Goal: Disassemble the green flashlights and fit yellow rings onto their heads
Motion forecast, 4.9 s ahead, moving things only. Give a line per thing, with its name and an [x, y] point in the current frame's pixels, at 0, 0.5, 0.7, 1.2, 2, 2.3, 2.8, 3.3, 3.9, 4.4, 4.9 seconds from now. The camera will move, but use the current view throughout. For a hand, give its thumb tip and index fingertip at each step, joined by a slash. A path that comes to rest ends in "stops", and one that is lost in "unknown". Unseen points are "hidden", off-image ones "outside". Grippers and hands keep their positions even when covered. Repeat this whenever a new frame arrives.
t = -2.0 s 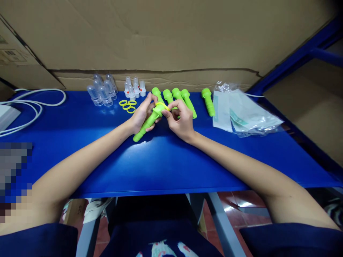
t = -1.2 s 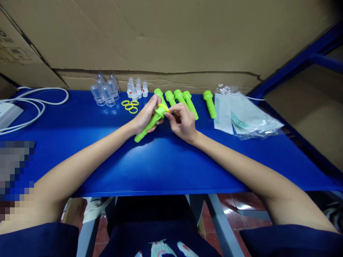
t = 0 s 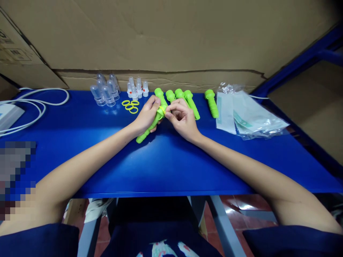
left hand: [163, 99]/[163, 103] [163, 94]/[160, 103] [162, 92]/[159, 102] [164, 97]/[162, 96] [162, 100]/[160, 100] [159, 97]/[157, 101] [158, 84]/[162, 108] [157, 88]/[160, 105] [163, 101]/[162, 114] [163, 103]/[160, 117] [164, 107]/[164, 115]
right hand: [162, 114]/[164, 114] [162, 112]/[165, 113] [162, 110]/[165, 113] [163, 111]/[165, 111] [166, 111]/[167, 111] [171, 105]/[167, 110] [162, 113]/[164, 112] [163, 113]/[163, 113] [165, 113]/[163, 113] stops

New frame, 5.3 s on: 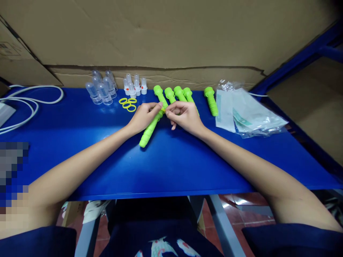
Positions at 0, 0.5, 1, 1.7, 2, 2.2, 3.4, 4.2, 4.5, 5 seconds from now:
green flashlight: [152, 127] [152, 126] [152, 125] [149, 125] [147, 123] [151, 121] [153, 116] [154, 117] [155, 118] [158, 120]
yellow ring: [162, 110] [164, 109] [161, 107] [162, 108] [161, 107] [162, 107] [164, 100] stops
left hand: [163, 103]/[158, 116] [164, 97]/[162, 114] [161, 92]/[162, 106] [158, 93]/[162, 110] [161, 91]/[163, 110] [165, 95]/[164, 111] [159, 99]/[159, 100] [169, 102]/[161, 98] [168, 102]/[161, 98] [172, 102]/[161, 101]
right hand: [160, 115]/[165, 114] [165, 109]/[171, 112] [161, 112]/[166, 113] [166, 108]/[165, 111] [160, 114]/[164, 112] [163, 111]/[167, 109] [163, 113]/[169, 104] [169, 107]/[168, 104] [167, 107]/[167, 106] [165, 105]/[166, 110]

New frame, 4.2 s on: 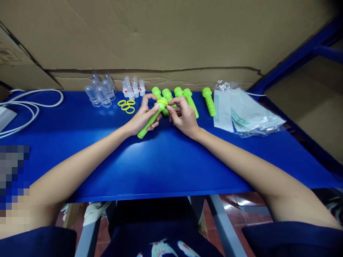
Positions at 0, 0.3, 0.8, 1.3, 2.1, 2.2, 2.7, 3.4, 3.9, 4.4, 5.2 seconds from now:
green flashlight: [153, 119] [154, 119] [157, 121] [156, 120] [151, 118] [148, 117] stops
yellow ring: [162, 102] [162, 102] [162, 102] [164, 103] [159, 102] [155, 101] [152, 100] stops
left hand: [166, 103]/[159, 99] [166, 103]/[159, 100] [169, 103]/[159, 102] [169, 104]/[157, 100] [155, 96]/[162, 108] [151, 91]/[162, 106] [149, 93]/[157, 103] [150, 94]/[157, 107] [151, 92]/[160, 106] [148, 95]/[159, 103] [146, 94]/[160, 101]
right hand: [166, 108]/[166, 105] [165, 108]/[166, 107] [163, 106]/[164, 111] [160, 111]/[172, 116] [165, 113]/[160, 113] [164, 115]/[159, 114] [162, 116]/[158, 116] [162, 117]/[157, 117] stops

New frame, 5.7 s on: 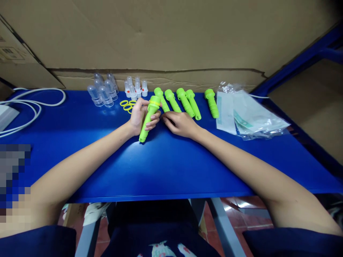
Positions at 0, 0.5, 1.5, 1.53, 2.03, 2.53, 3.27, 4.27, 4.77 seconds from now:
green flashlight: [149, 119] [149, 122] [151, 123] [151, 123] [152, 122] [154, 121] [151, 115] [153, 117] [158, 124]
yellow ring: [154, 104] [156, 106] [159, 108] [159, 108] [159, 107] [165, 107] [154, 101] [157, 102] [157, 107]
left hand: [150, 98]/[161, 105] [151, 99]/[162, 108] [157, 100]/[165, 112] [157, 100]/[165, 112] [156, 100]/[164, 111] [164, 102]/[164, 113] [163, 108]/[151, 98] [166, 110]/[154, 99] [168, 111]/[153, 105]
right hand: [163, 120]/[160, 121] [163, 120]/[161, 122] [163, 120]/[162, 122] [163, 120]/[162, 123] [166, 117]/[161, 113] [168, 116]/[164, 100] [155, 131]/[159, 98] [162, 121]/[159, 102] [162, 123]/[157, 106]

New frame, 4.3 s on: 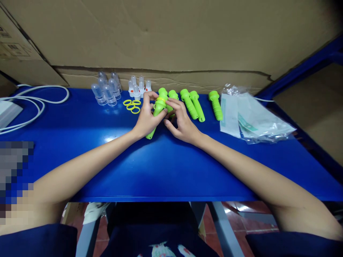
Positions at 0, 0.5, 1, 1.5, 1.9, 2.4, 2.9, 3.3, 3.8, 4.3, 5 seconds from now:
green flashlight: [156, 117] [161, 124] [162, 122] [163, 122] [165, 121] stops
yellow ring: [161, 102] [161, 106] [163, 104] [164, 104] [164, 105] [164, 105] [167, 102] stops
left hand: [170, 110]/[157, 98] [171, 111]/[156, 105] [174, 109]/[157, 105] [174, 108]/[158, 105] [174, 108]/[158, 106] [174, 108]/[161, 105] [173, 108]/[161, 101] [173, 108]/[161, 101] [173, 108]/[160, 103] [171, 109]/[161, 103] [169, 111]/[164, 100]
right hand: [165, 121]/[162, 101] [165, 124]/[161, 106] [160, 127]/[165, 98] [159, 126]/[167, 97] [160, 126]/[166, 97] [161, 124]/[166, 97] [165, 121]/[168, 97] stops

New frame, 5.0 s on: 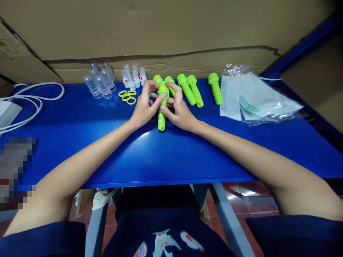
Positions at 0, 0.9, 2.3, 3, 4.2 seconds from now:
green flashlight: [162, 109] [163, 108] [166, 107] [167, 108] [170, 110]
left hand: [164, 98]/[159, 88] [166, 98]/[158, 89] [166, 95]/[160, 91] [165, 96]/[161, 93] [167, 97]/[163, 94]

